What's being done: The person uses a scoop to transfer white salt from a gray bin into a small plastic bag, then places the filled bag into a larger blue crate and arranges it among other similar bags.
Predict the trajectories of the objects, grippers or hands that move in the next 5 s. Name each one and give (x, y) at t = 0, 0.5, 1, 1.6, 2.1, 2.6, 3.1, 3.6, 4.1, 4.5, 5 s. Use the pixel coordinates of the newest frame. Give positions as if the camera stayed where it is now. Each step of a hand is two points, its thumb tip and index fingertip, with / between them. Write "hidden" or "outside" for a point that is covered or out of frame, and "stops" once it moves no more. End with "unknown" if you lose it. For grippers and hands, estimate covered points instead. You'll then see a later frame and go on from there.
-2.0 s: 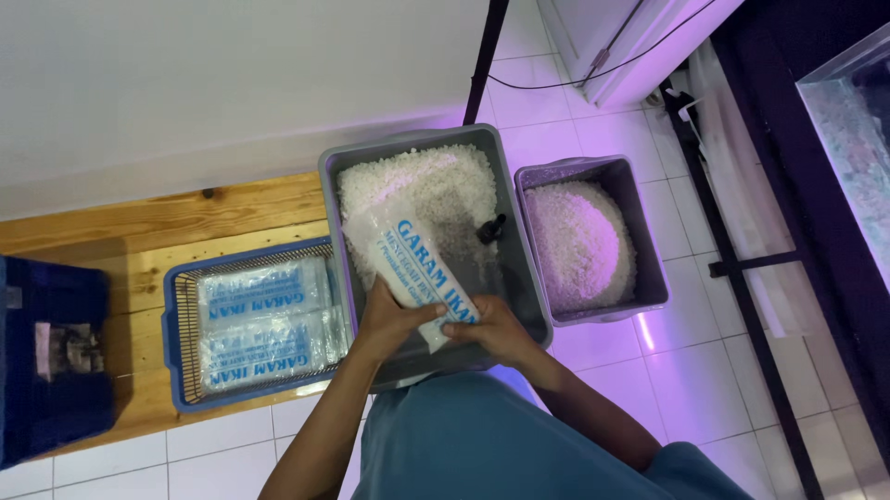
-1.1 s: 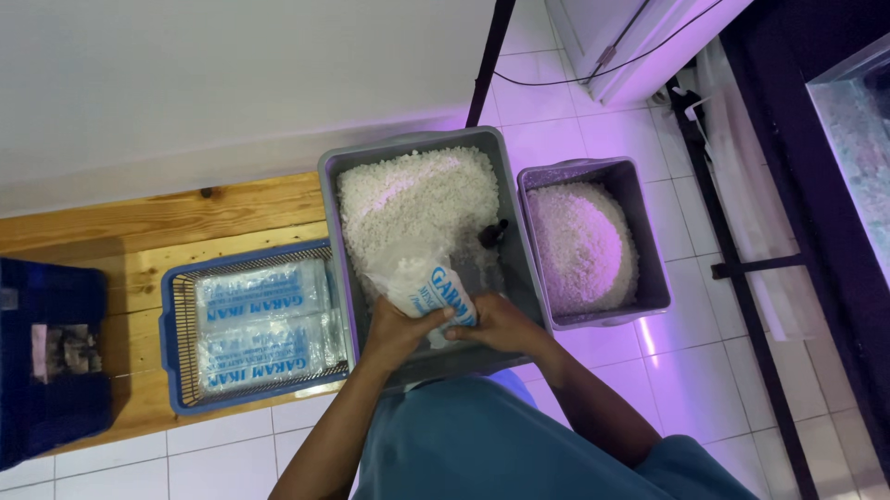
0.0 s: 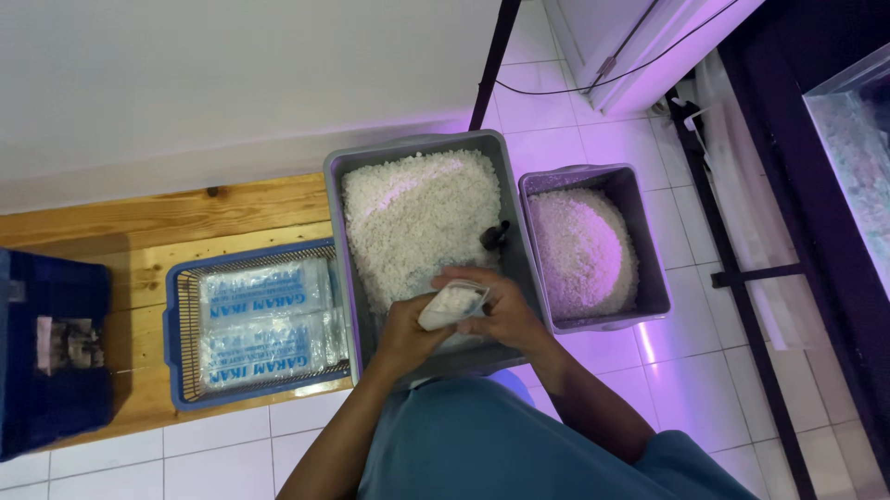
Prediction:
filled salt bag with blue lettering: (452, 306) (445, 309) (436, 298) (423, 278) (425, 278) (434, 284) (431, 291) (454, 308) stops
left hand: (457, 324)/(457, 299) (459, 320)/(458, 289) (446, 305)/(438, 291) (438, 309)/(430, 268) (440, 309)/(429, 268) (450, 324)/(439, 278) (447, 318)/(443, 285) (460, 329)/(455, 309) (458, 323)/(457, 296) (453, 295)/(452, 300) (452, 314)/(454, 285)
right hand: (451, 332)/(443, 271) (461, 311)/(463, 296) (471, 310)/(457, 242) (431, 323)/(432, 308) (439, 338)/(440, 315) (442, 331)/(439, 318) (449, 336)/(438, 294) (444, 329)/(435, 282) (444, 329)/(435, 292) (432, 297)/(437, 287) (445, 328)/(440, 265)

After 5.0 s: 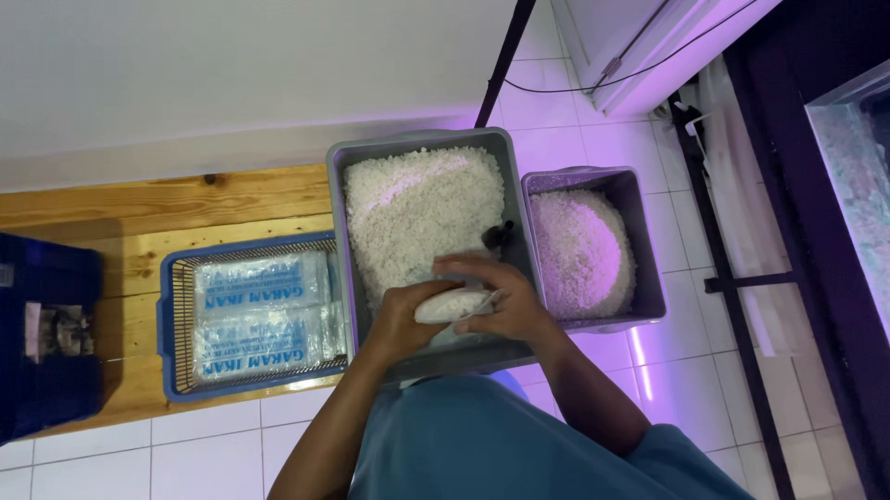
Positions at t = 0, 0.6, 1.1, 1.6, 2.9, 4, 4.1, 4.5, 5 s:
filled salt bag with blue lettering: (453, 306) (446, 302) (434, 305) (353, 326) (200, 357) outside outside outside outside
left hand: (455, 314)/(459, 284) (452, 313)/(454, 284) (451, 317)/(445, 288) (386, 335)/(377, 299) (256, 353)/(251, 332) (34, 384)/(27, 353) (40, 390)/(31, 357) outside outside
right hand: (450, 328)/(446, 264) (456, 309)/(453, 289) (456, 292)/(463, 292) (365, 294)/(371, 307) (164, 359)/(171, 351) outside outside outside outside

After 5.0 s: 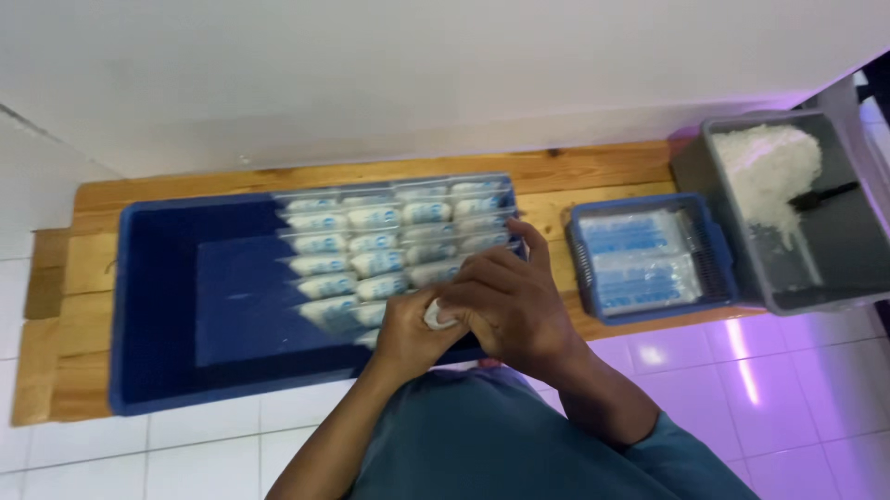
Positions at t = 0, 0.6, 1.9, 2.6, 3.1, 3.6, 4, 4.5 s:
filled salt bag with blue lettering: (439, 314) (329, 337) (344, 331) (348, 328) (354, 326) (360, 325) (347, 327) (348, 330)
left hand: (475, 315)/(466, 296) (374, 336)/(367, 312) (341, 338)/(343, 331) (338, 328)/(341, 332) (345, 325)/(342, 327) (350, 329)/(349, 327) (327, 326)/(326, 329) (340, 330)/(330, 328)
right hand: (440, 305)/(446, 299) (309, 329)/(319, 325) (355, 329)/(361, 329) (358, 322)/(365, 321) (373, 319)/(372, 316) (375, 315)/(373, 318) (370, 318)/(375, 318) (370, 325)/(376, 322)

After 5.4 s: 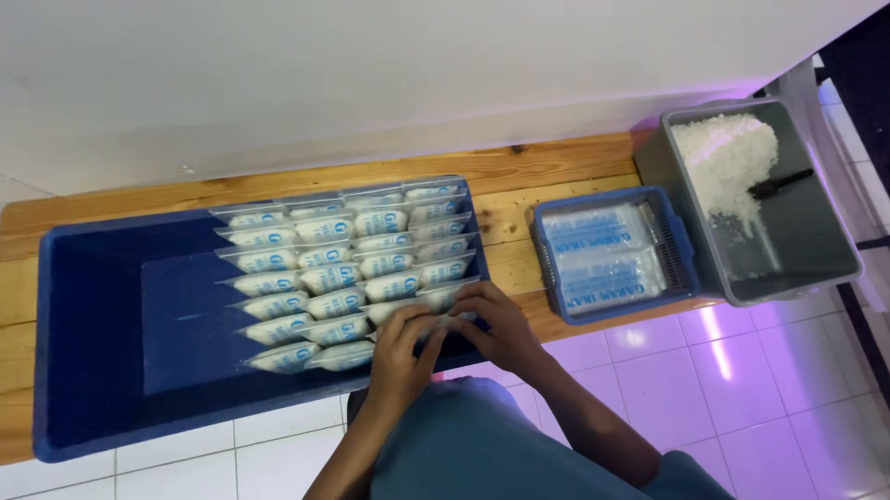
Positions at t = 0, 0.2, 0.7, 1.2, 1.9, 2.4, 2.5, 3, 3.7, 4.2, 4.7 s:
clear plastic bag with blue lettering: (609, 279) (609, 279) (609, 279) (609, 279) (609, 279) (619, 275) (628, 275) (752, 265) (812, 255) (877, 224) (774, 243)
small black scoop: (776, 185) (776, 185) (776, 185) (776, 185) (776, 185) (776, 185) (776, 185) (776, 185) (776, 185) (767, 193) (742, 220)
left hand: (443, 330)/(440, 322) (454, 330)/(453, 326) (478, 330)/(475, 318) (588, 314)/(592, 303) (606, 308)/(607, 300) (625, 312)/(628, 288) (648, 314)/(642, 270) (737, 295)/(738, 237) (781, 287)/(802, 231) (876, 250)/(853, 193) (787, 258)/(748, 221)
right hand: (450, 324)/(453, 314) (453, 321)/(455, 311) (491, 311)/(487, 300) (577, 294)/(578, 283) (618, 284)/(637, 255) (641, 277)/(645, 257) (646, 280)/(649, 258) (748, 269)/(748, 252) (805, 273)/(806, 245) (791, 195)/(788, 172) (777, 214)/(767, 234)

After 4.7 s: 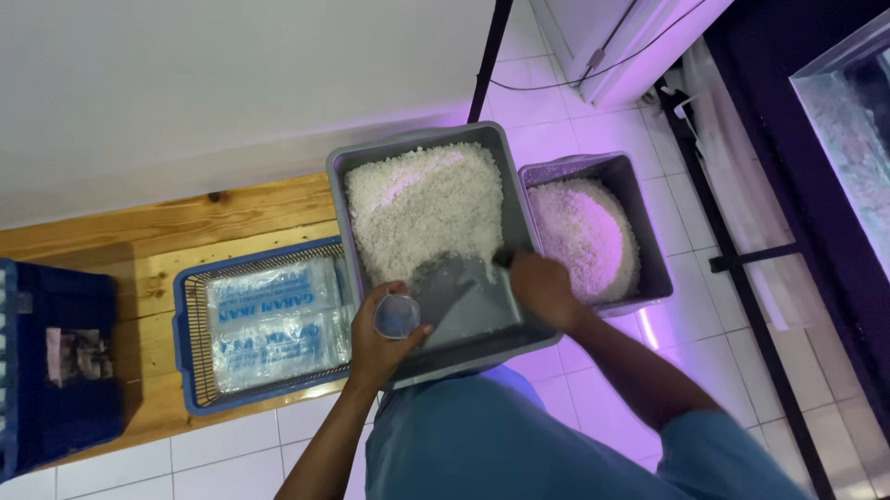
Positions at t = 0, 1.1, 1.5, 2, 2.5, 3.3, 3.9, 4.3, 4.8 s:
clear plastic bag with blue lettering: (396, 317) (401, 318) (421, 310) (418, 310) (396, 315) (411, 310) stops
small black scoop: (505, 258) (482, 259) (477, 274) (437, 298) (481, 283) (461, 250) (425, 302) (473, 261) (471, 240)
left hand: (434, 330)/(394, 285) (431, 329)/(399, 298) (446, 323)/(416, 287) (440, 321)/(409, 286) (428, 325)/(393, 295) (441, 323)/(405, 291) stops
right hand: (520, 255)/(522, 276) (505, 281)/(507, 273) (517, 279)/(511, 262) (462, 306)/(470, 298) (500, 296)/(506, 301) (491, 261)/(487, 247) (442, 303)/(449, 295) (494, 278)/(500, 261) (484, 254)/(493, 250)

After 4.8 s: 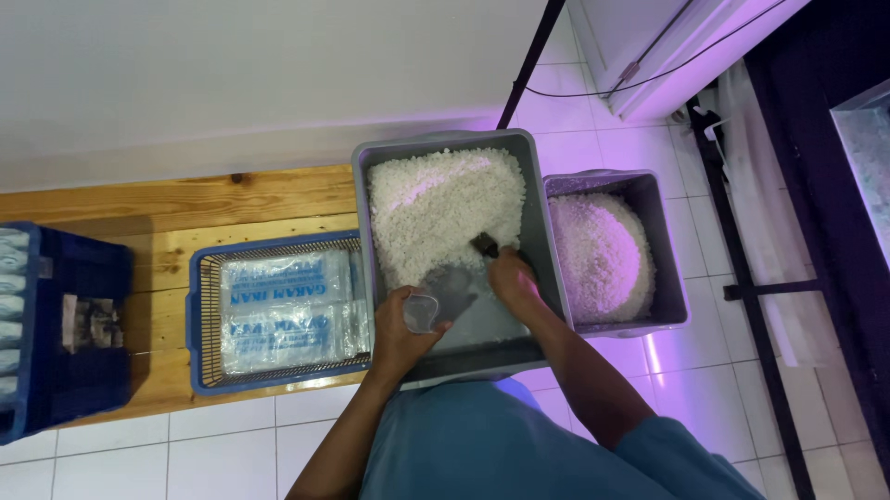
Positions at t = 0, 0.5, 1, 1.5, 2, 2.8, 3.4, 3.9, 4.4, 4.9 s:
small black scoop: (487, 246) (495, 268) (435, 311) (499, 278) (479, 249) (439, 303) (482, 270) (469, 253) (462, 286) (458, 274)
right hand: (498, 261)/(508, 258) (528, 280)/(527, 267) (460, 319)/(462, 310) (516, 287)/(522, 293) (499, 270)/(502, 266) (463, 312)/(462, 298) (494, 285)/(501, 287) (486, 267)/(493, 266) (487, 289)/(486, 278) (488, 283)/(492, 274)

